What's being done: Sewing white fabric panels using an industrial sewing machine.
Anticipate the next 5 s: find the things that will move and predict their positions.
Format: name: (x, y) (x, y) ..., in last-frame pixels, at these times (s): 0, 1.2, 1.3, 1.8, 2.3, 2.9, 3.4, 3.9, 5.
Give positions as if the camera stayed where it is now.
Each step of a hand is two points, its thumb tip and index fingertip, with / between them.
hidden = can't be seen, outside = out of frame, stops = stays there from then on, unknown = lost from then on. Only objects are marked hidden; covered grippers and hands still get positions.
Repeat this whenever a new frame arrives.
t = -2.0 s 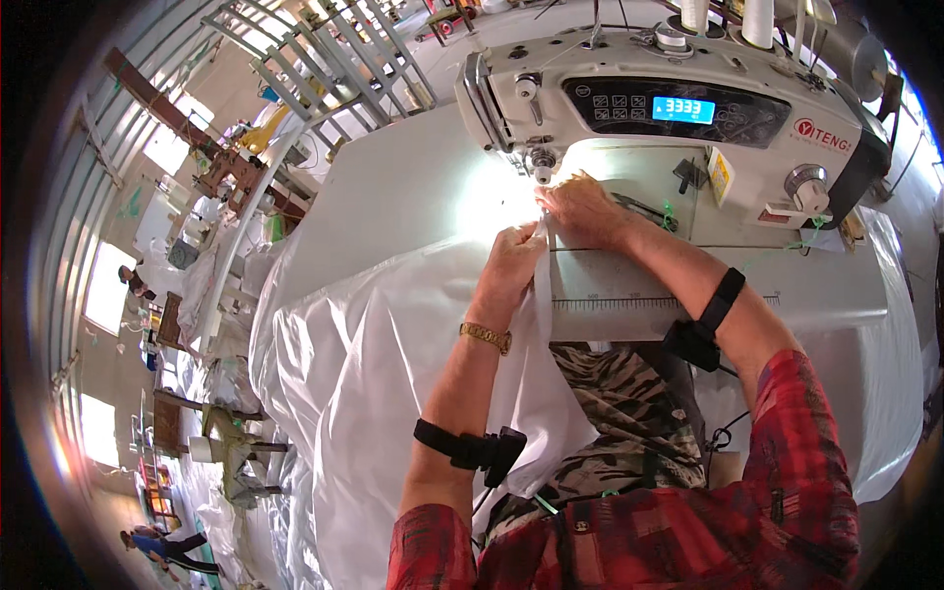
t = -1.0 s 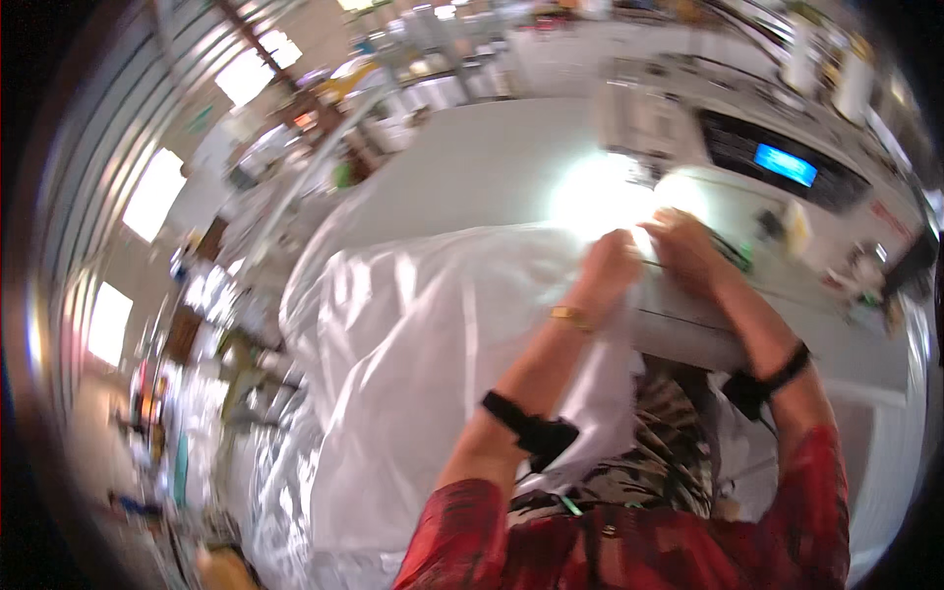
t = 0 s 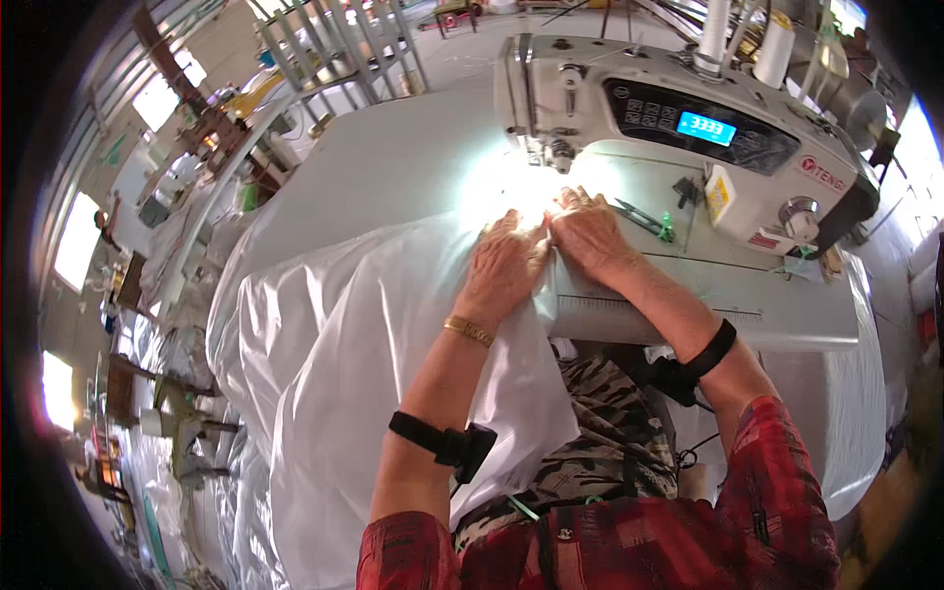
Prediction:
white fabric panel: (376, 354) (373, 341) (372, 341) (371, 344) (400, 379) (399, 387) (345, 414) (335, 408) (344, 434)
left hand: (545, 245)/(542, 222) (541, 232)/(536, 209) (541, 229)/(536, 210) (537, 229)/(528, 218) (513, 445)/(503, 431) (495, 448)/(492, 442) (516, 434)/(483, 440) (501, 425)/(488, 429) (541, 387)/(528, 386)
right hand: (555, 220)/(558, 221) (553, 223)/(560, 226) (553, 224)/(560, 225) (553, 243)/(554, 232) (553, 427)/(561, 418) (556, 443)/(560, 427) (515, 480)/(507, 474) (595, 386)/(613, 354) (567, 400)/(555, 385)

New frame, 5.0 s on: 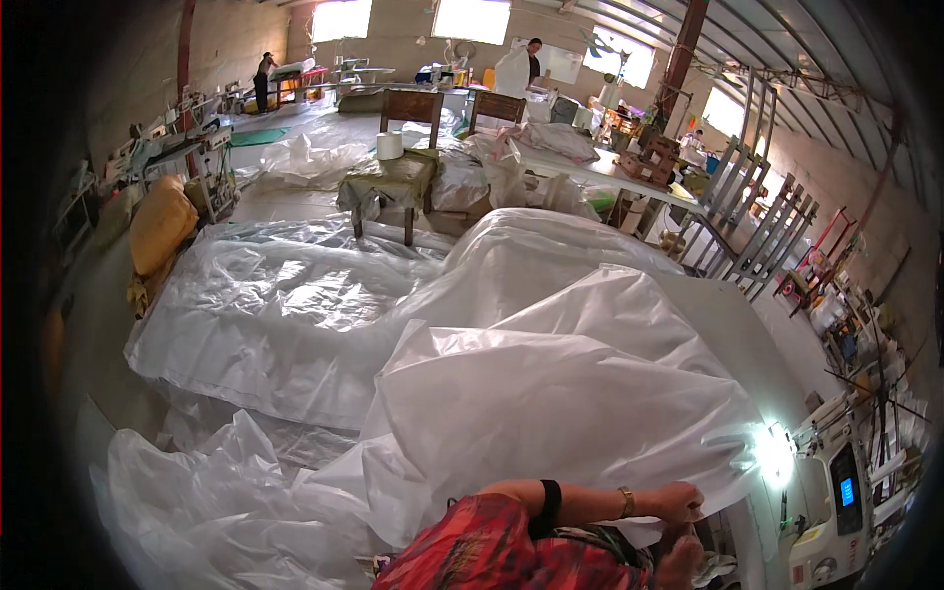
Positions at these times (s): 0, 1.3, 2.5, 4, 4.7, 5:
white fabric panel: (561, 395) (597, 382) (687, 402) stops
left hand: (692, 517)/(684, 511) (643, 508)/(652, 503) (668, 495)/(673, 485) (697, 482)/(701, 477) (684, 482)/(690, 478) (677, 489)/(687, 485)
right hand: (670, 539)/(673, 528) (695, 511)/(693, 511) (687, 488)/(692, 487) (732, 471)/(744, 468) (739, 466)/(753, 460) (743, 462)/(756, 456)

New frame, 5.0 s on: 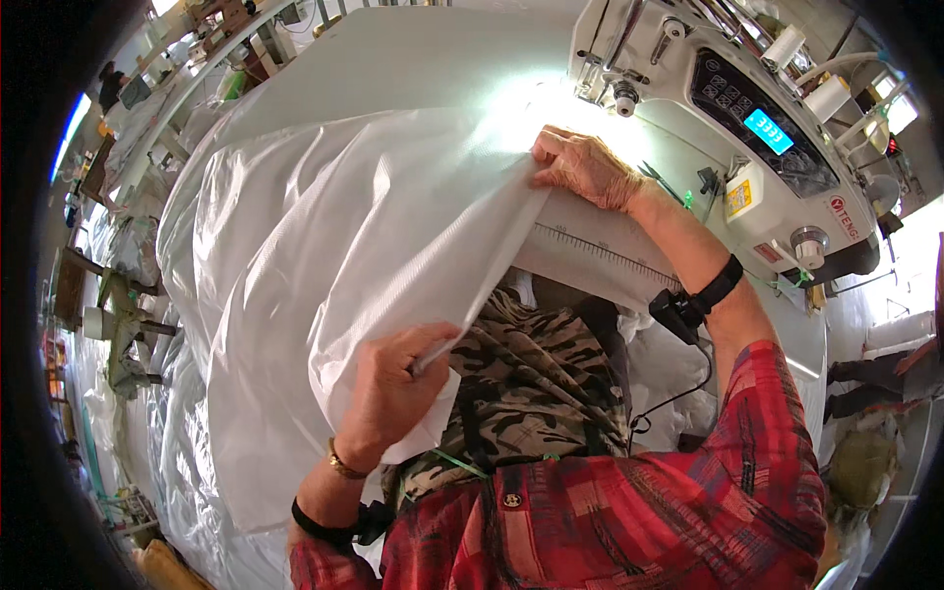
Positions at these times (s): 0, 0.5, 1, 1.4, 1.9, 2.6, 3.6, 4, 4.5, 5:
white fabric panel: (332, 258) (361, 234) (381, 199) (375, 185) (357, 196) (362, 217) (375, 244) (385, 237) (383, 241) (394, 251)
left hand: (446, 359)/(457, 336) (483, 368)/(498, 356) (503, 308)/(503, 303) (525, 230)/(514, 231) (542, 184)/(540, 167) (308, 410)/(308, 398) (334, 381)/(334, 364) (430, 395)/(417, 374) (388, 332)/(388, 344) (399, 341)/(389, 347)
right hand: (533, 185)/(548, 159) (541, 193)/(567, 181) (542, 183)/(568, 172) (542, 183)/(562, 173) (565, 175)/(566, 170) (466, 350)/(456, 335) (447, 389)/(443, 358) (398, 464)/(405, 441) (475, 397)/(482, 389) (427, 390)/(427, 399)

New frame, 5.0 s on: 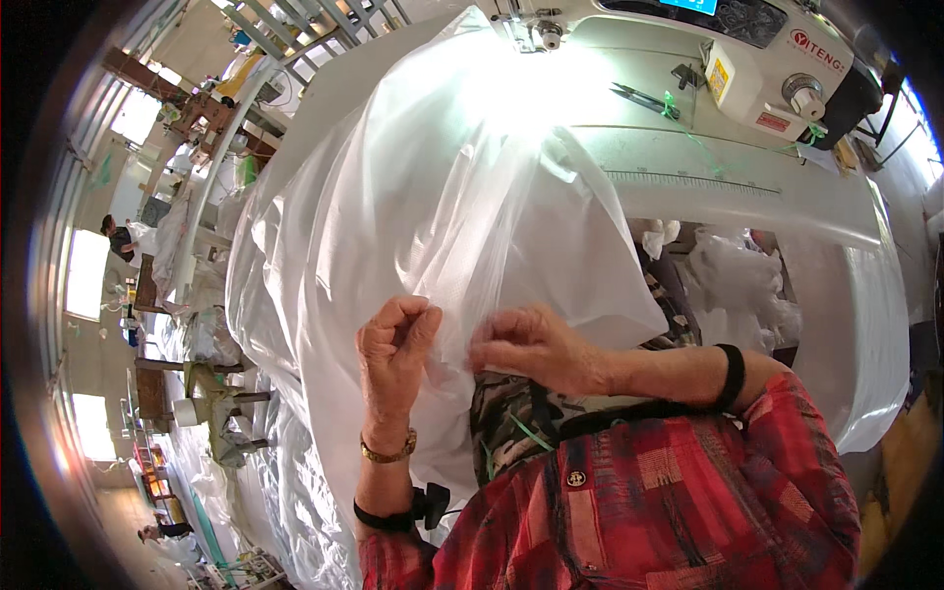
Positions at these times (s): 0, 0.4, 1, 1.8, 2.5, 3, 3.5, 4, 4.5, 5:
white fabric panel: (410, 236) (409, 243) (406, 250) (402, 257) (389, 221) (369, 268) (360, 291) (361, 288) (394, 229) (421, 181)
left hand: (438, 308)/(433, 317) (492, 347)/(495, 350) (497, 328)/(497, 336) (516, 340)/(513, 339) (451, 343)/(457, 332) (508, 343)/(507, 326) (513, 325)/(504, 302) (501, 329)/(500, 316) (509, 339)/(511, 316) (523, 308)/(529, 296)
right hand: (472, 345)/(480, 357) (491, 400)/(503, 391) (641, 266)/(645, 250) (528, 400)/(533, 384) (426, 337)/(424, 328) (510, 278)/(516, 265) (520, 291)/(521, 270) (524, 243)/(522, 210) (514, 180)/(524, 143) (517, 148)/(545, 123)

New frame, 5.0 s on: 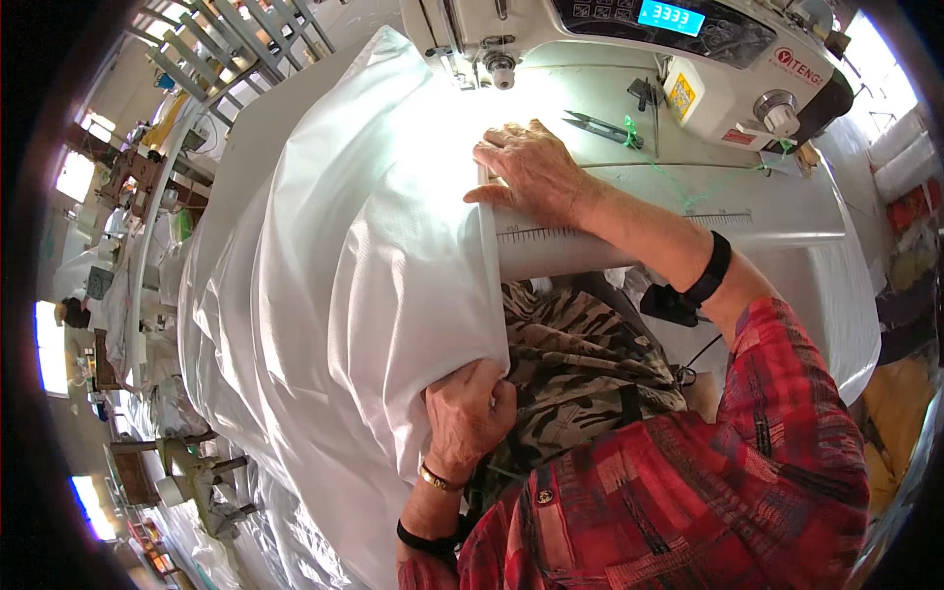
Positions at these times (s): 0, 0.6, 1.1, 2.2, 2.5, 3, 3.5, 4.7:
white fabric panel: (361, 258) (344, 235) (334, 254) (361, 323) (360, 328) (361, 317) stops
left hand: (497, 381)/(502, 368) (491, 248)/(479, 257) (496, 190)/(480, 175) (382, 498)/(365, 468) (331, 505)/(304, 460) (356, 503)/(306, 456) (352, 479)/(306, 447) (484, 409)/(459, 378)
right hand: (464, 203)/(491, 164) (474, 201)/(496, 153) (505, 164)/(506, 149) (509, 313)/(493, 317) (512, 264)/(491, 266) (533, 384)/(517, 368) (477, 297)/(513, 260) (475, 486)/(473, 473)

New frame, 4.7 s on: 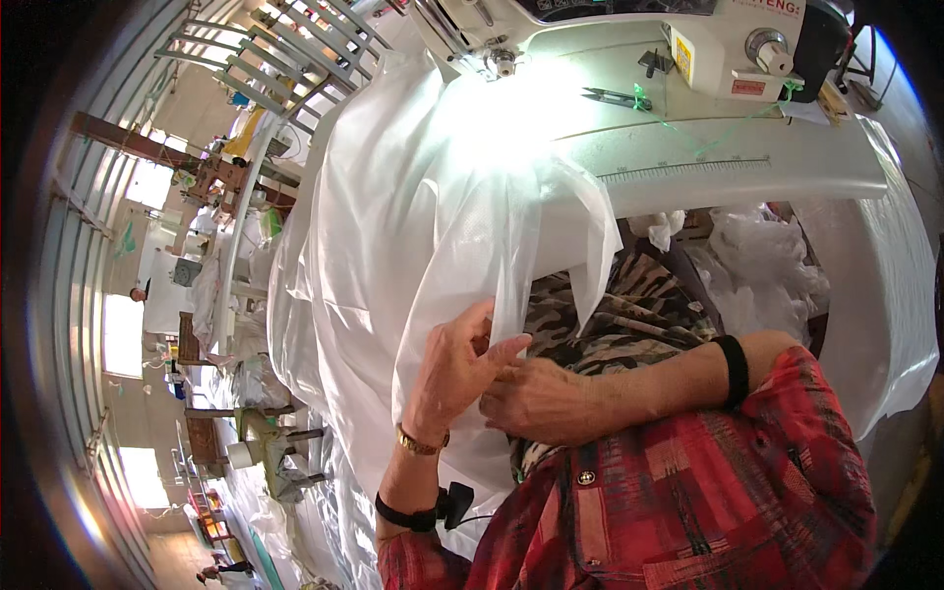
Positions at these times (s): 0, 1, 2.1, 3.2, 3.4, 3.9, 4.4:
white fabric panel: (420, 258) (414, 280) (409, 285) (403, 237) (398, 257) (392, 291) (393, 296)
left hand: (513, 338)/(494, 311) (520, 214)/(511, 235) (527, 208)/(531, 220) (505, 246)/(503, 248) (508, 242)/(502, 245) (498, 248)/(491, 244) (504, 242)/(496, 238)
right hand: (505, 419)/(505, 406) (603, 313)/(614, 294) (542, 314)/(564, 308) (522, 360)/(517, 349) (526, 264)/(526, 255) (516, 231)/(507, 222) (517, 226)/(515, 215)

